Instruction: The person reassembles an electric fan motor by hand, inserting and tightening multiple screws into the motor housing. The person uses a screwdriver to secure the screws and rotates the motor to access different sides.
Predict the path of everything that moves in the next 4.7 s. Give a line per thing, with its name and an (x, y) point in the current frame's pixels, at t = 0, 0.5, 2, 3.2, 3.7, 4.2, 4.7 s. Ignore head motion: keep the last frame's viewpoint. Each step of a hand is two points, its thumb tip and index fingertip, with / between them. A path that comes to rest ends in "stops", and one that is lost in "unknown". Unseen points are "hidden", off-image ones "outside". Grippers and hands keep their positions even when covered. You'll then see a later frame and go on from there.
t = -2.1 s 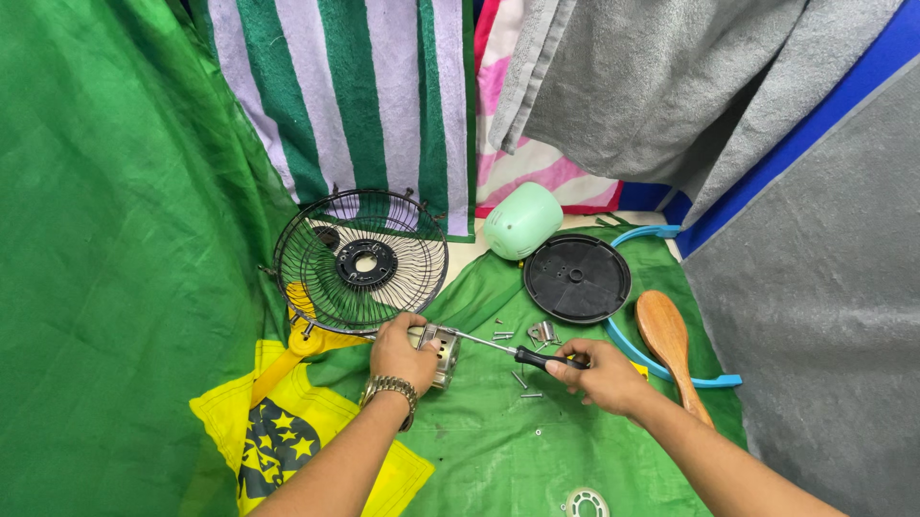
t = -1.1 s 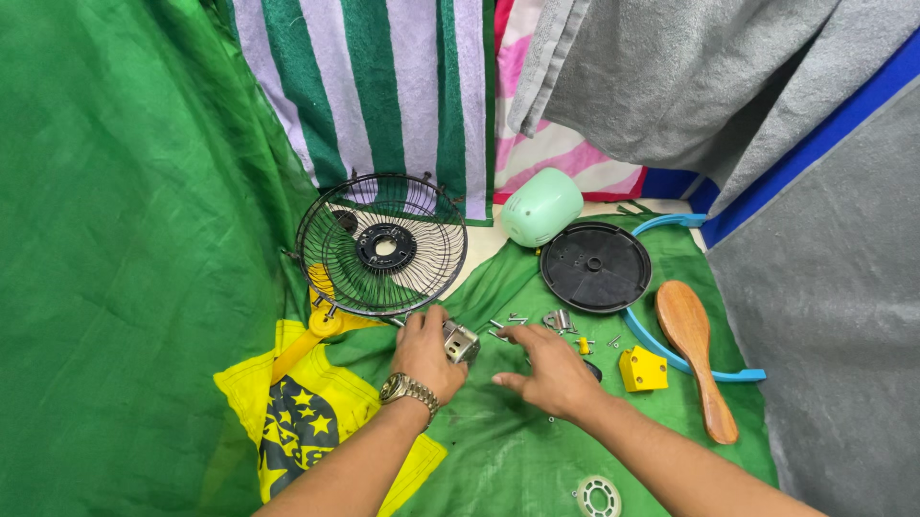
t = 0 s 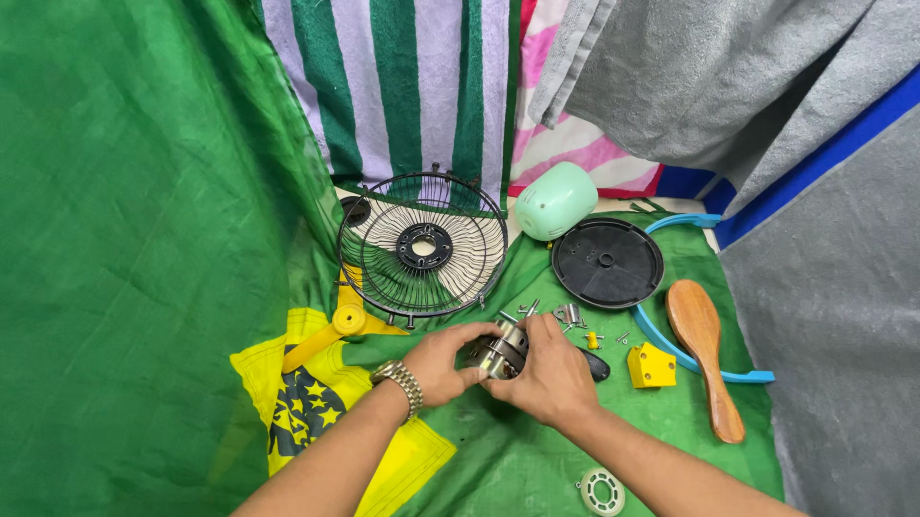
metal fan motor: (499, 355) (491, 371) (487, 384) stops
left hand: (483, 377)/(499, 331) (467, 360)/(473, 344) (467, 360)/(477, 345) (468, 359)/(482, 342) (467, 357)/(479, 345) stops
right hand: (490, 387)/(522, 330) (485, 371)/(496, 331) (495, 362)/(483, 338) (497, 367)/(486, 344) stops

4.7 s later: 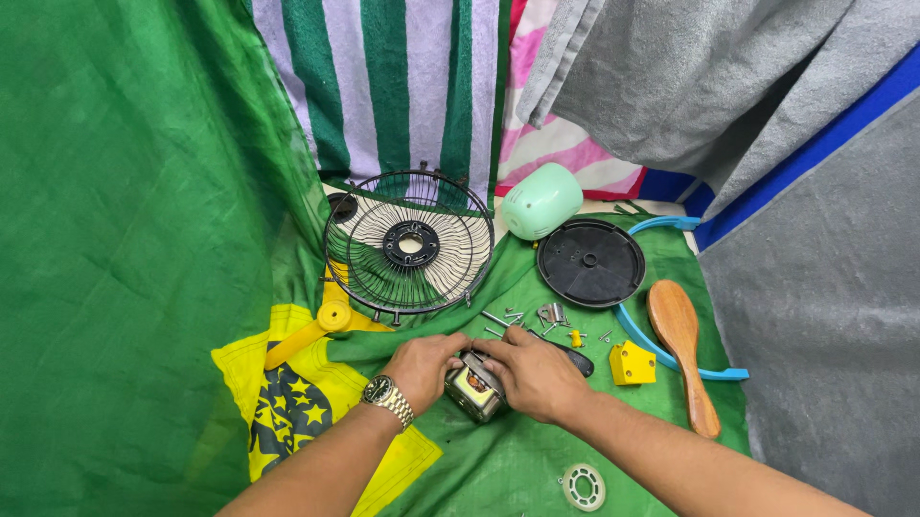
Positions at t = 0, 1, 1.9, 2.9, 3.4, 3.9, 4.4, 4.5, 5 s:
metal fan motor: (477, 388) (480, 376) (482, 367) stops
small silver screw: (604, 337) (604, 337) (604, 337) (604, 337) (604, 337) (604, 337) (605, 342) (594, 340) (492, 341)
left hand: (455, 357)/(465, 347) (462, 351)/(451, 348) (495, 360)/(472, 342) stops
right hand: (489, 366)/(475, 343) (479, 376)/(497, 338) (498, 348)/(499, 349) (492, 345)/(500, 346) (518, 343)/(521, 343) (618, 345)/(623, 339) (606, 343)/(614, 340) (592, 340)/(601, 335) (502, 346)/(505, 341)

